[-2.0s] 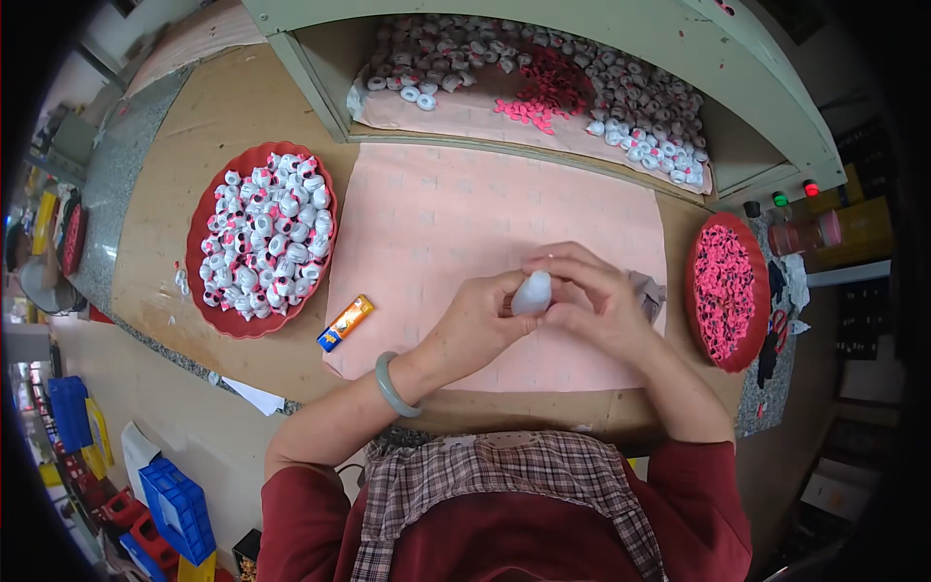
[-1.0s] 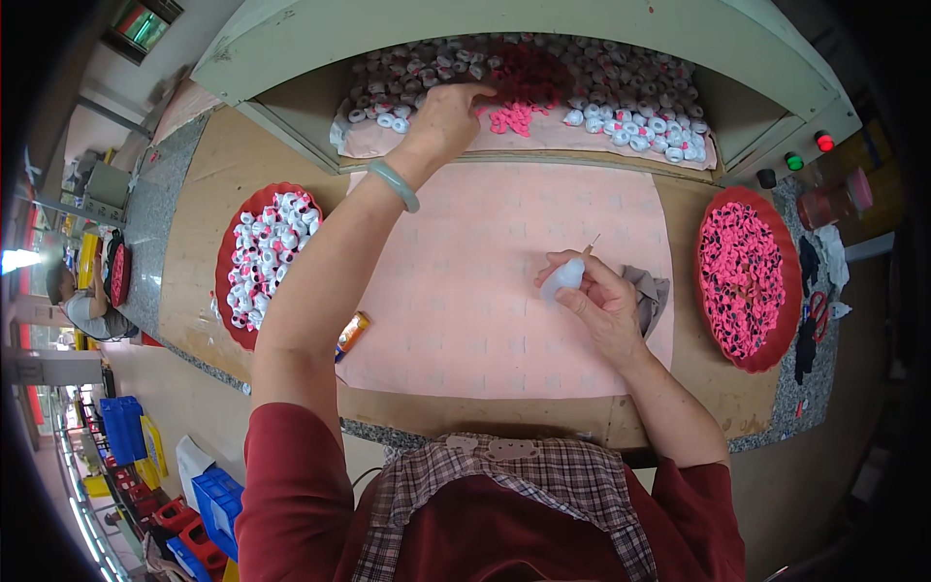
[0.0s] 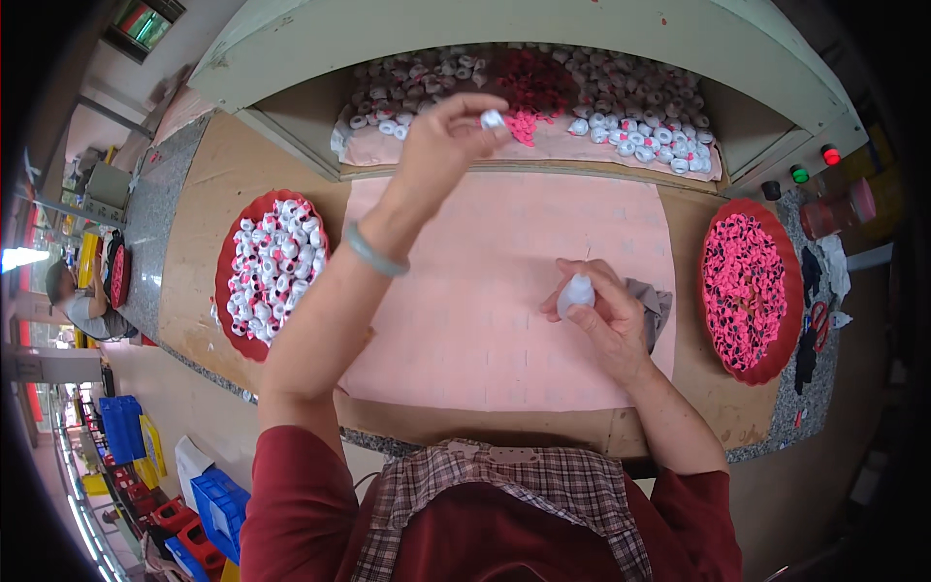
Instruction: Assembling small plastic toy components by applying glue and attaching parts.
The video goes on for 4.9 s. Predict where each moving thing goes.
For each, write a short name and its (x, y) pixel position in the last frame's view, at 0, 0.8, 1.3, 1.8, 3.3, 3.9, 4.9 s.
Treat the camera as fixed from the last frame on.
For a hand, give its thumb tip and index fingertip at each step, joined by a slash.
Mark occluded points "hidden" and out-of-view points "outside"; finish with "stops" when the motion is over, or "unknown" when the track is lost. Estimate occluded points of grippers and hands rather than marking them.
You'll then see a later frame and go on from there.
translucent glue bottle: (576, 295) (619, 282) (606, 308) (604, 308) (600, 310) (599, 312) (606, 305)
white toy cat head with pink bow: (493, 121) (511, 286) stops
left hand: (502, 134)/(501, 109) (494, 291)/(515, 262) (498, 295)/(517, 269) stops
right hand: (566, 309)/(564, 266) (619, 285)/(627, 241) (615, 312)/(630, 259) (610, 311)/(624, 261) (601, 319)/(618, 272) (603, 315)/(617, 271) (611, 307)/(621, 263)

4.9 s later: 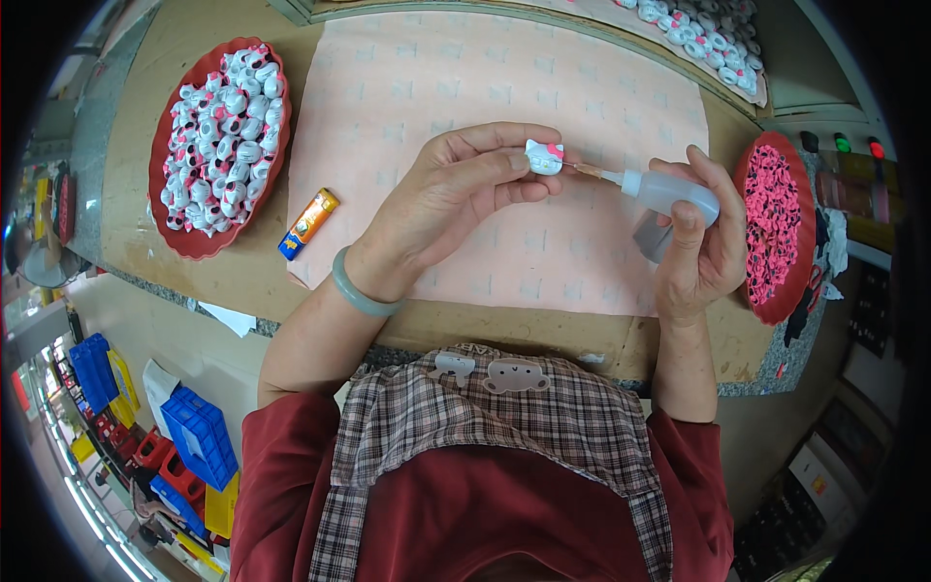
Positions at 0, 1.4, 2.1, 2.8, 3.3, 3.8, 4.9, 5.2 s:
translucent glue bottle: (671, 195) (661, 191) (664, 156) outside outside (647, 93) (637, 170) (628, 180)
pink and black toy sunglasses: hidden hidden hidden hidden hidden (600, 87) (564, 177) (554, 183)
left hand: (522, 153)/(552, 136) (522, 155)/(552, 135) (514, 151)/(542, 130) (521, 143)/(547, 127) (522, 145)/(550, 131) (515, 141)/(544, 122) (536, 167)/(554, 142) (542, 175)/(560, 150)
right hand: (680, 199)/(693, 151) (673, 189)/(681, 145) (664, 159)/(671, 130) (574, 1)/outside outside (615, 67)/(610, 71) (585, 179)/(599, 163) (576, 184)/(599, 171)

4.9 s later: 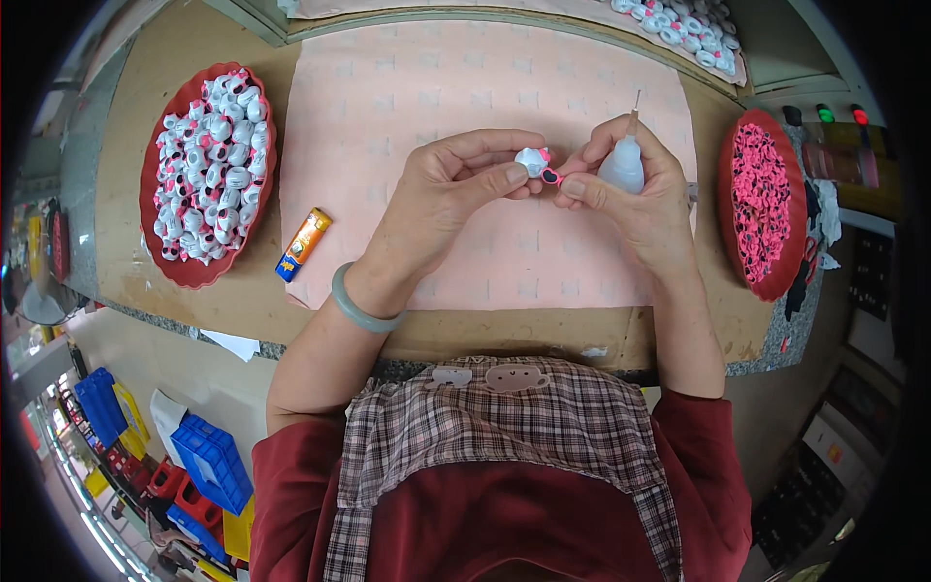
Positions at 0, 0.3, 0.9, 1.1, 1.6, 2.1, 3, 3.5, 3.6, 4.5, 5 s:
translucent glue bottle: (623, 163) (614, 173) (599, 183) (604, 185) (593, 181) (588, 179) (593, 182) (592, 170) (611, 163) (628, 204) (632, 208)
white toy cat head with pink bow: (532, 162) (535, 168) (528, 164) (532, 163) (530, 162) (522, 162) (530, 162) (525, 162) (535, 164) (461, 193) (222, 187)
pink and black toy sunglasses: (551, 176) (541, 183) (536, 176) (540, 174) hidden hidden hidden (530, 171) (536, 170) (467, 205) hidden
left hand: (522, 169)/(539, 142) (529, 176)/(545, 149) (530, 179)/(542, 150) (531, 173)/(542, 144) (529, 176)/(540, 149) (524, 172)/(530, 150) (526, 172)/(540, 150) (517, 163)/(537, 142) (516, 160)/(543, 142) (459, 212)/(465, 167) (246, 199)/(225, 167)
right hand: (573, 176)/(585, 159) (563, 182)/(585, 167) (556, 178)/(580, 167) (549, 176)/(581, 163) (539, 178)/(560, 157) (531, 178)/(550, 159) (535, 170)/(554, 169) (541, 160)/(552, 161) (556, 156)/(560, 161) (595, 183)/(588, 190) (596, 190)/(596, 195)

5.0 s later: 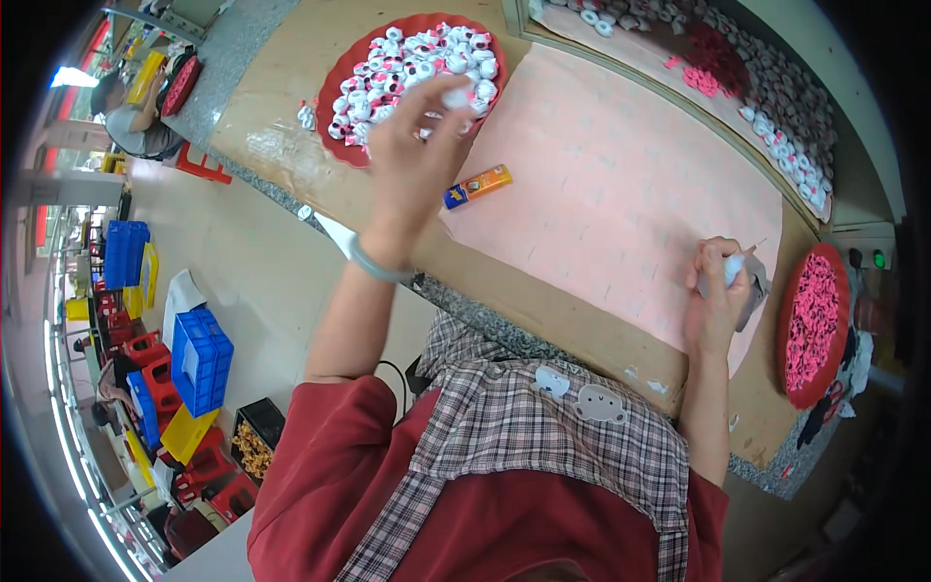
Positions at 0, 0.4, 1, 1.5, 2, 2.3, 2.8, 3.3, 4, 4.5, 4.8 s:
translucent glue bottle: (729, 271) (698, 256) (684, 251) (690, 238) (694, 244) (710, 259) (755, 279) (781, 288) (782, 296) (759, 295) (741, 288)
orange and blue lighter: (477, 186) (509, 185) (566, 183) (600, 205) (580, 174) (582, 181) (598, 180) (582, 180) stops
grey cloth: (752, 290) (752, 290) (752, 290) (752, 290) (752, 290) (752, 290) (752, 290) (752, 290) (745, 290) (727, 251) (721, 247)
left hand: (470, 119)/(469, 86) (488, 184)/(509, 161) (568, 193)/(586, 173) (599, 218)/(618, 206) (558, 190)/(582, 161) (562, 191)/(585, 164) (586, 194)/(606, 169) (664, 222)/(683, 203) (715, 290)/(729, 274) (715, 245)/(718, 244) (704, 244)/(715, 238)
right hand: (709, 248)/(707, 253) (681, 251)/(685, 232) (684, 252)/(679, 223) (695, 239)/(687, 218) (704, 244)/(697, 227) (719, 262)/(709, 243) (761, 282)/(755, 260) (790, 297)/(786, 271) (792, 300)/(788, 279) (768, 297)/(762, 276) (749, 288)/(743, 270)

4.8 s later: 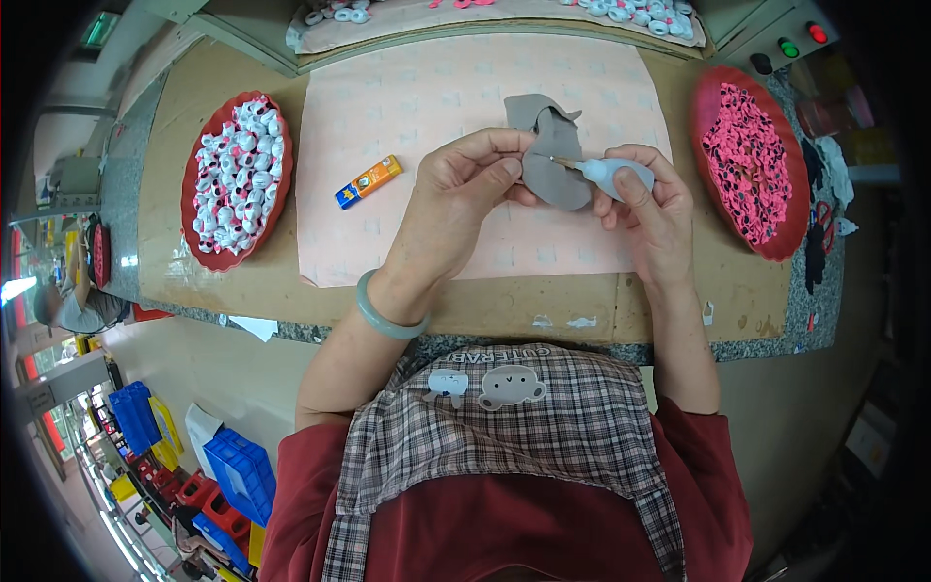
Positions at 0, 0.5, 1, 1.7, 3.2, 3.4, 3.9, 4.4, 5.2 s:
translucent glue bottle: (615, 176) (593, 189) (594, 186) (597, 189) (631, 155) (631, 149) (628, 147) (650, 145) (625, 136)
grey cloth: (550, 150) (536, 151) (515, 133) (468, 118) (608, 189) stops
white toy cat head with pink bow: (359, 16) (359, 16) (359, 16) (359, 16) (359, 16) (368, 18) (394, 25) (424, 35) (493, 140)
left hand: (523, 160)/(540, 144) (519, 164)/(519, 153) (487, 151)/(488, 133) (449, 128)/(420, 93) (529, 125)/(555, 104) (394, 36)/(404, 16) (379, 12)/(373, 7) (443, 45)/(437, 27) (489, 153)/(503, 116)
right hand: (622, 171)/(610, 154) (604, 176)/(584, 172) (608, 171)/(585, 168) (616, 172)/(587, 171) (658, 141)/(626, 130) (650, 133)/(628, 127) (646, 135)/(628, 126) (659, 135)/(647, 121) (637, 134)/(641, 89)

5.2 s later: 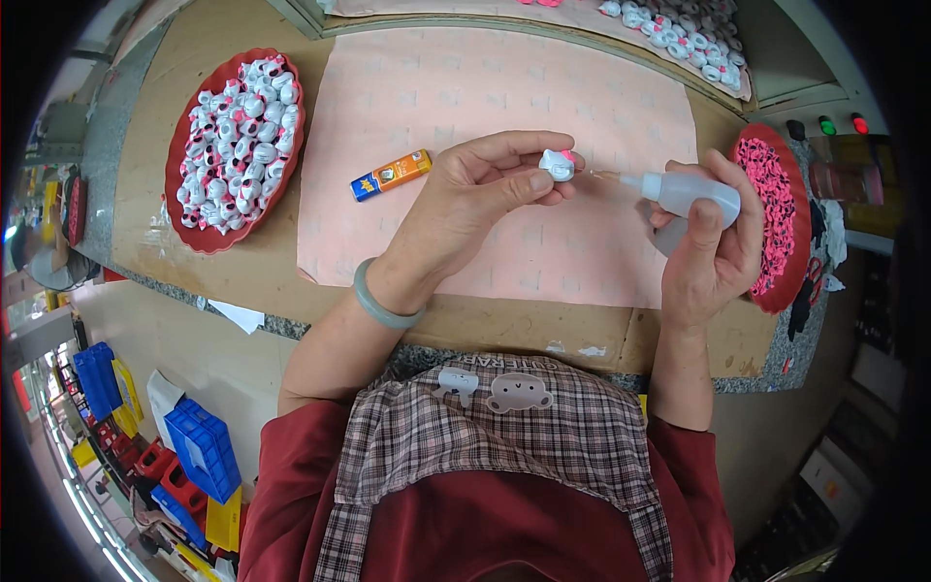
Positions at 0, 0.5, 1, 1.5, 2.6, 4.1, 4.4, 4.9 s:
translucent glue bottle: (689, 195) (679, 201) (675, 199) stops
right hand: (705, 199)/(713, 152) (691, 205)/(705, 159) (685, 202)/(701, 159) (682, 203)/(696, 162) (680, 201)/(689, 164) (671, 202)/(682, 165) (673, 199)/(681, 164) (678, 198)/(684, 162)

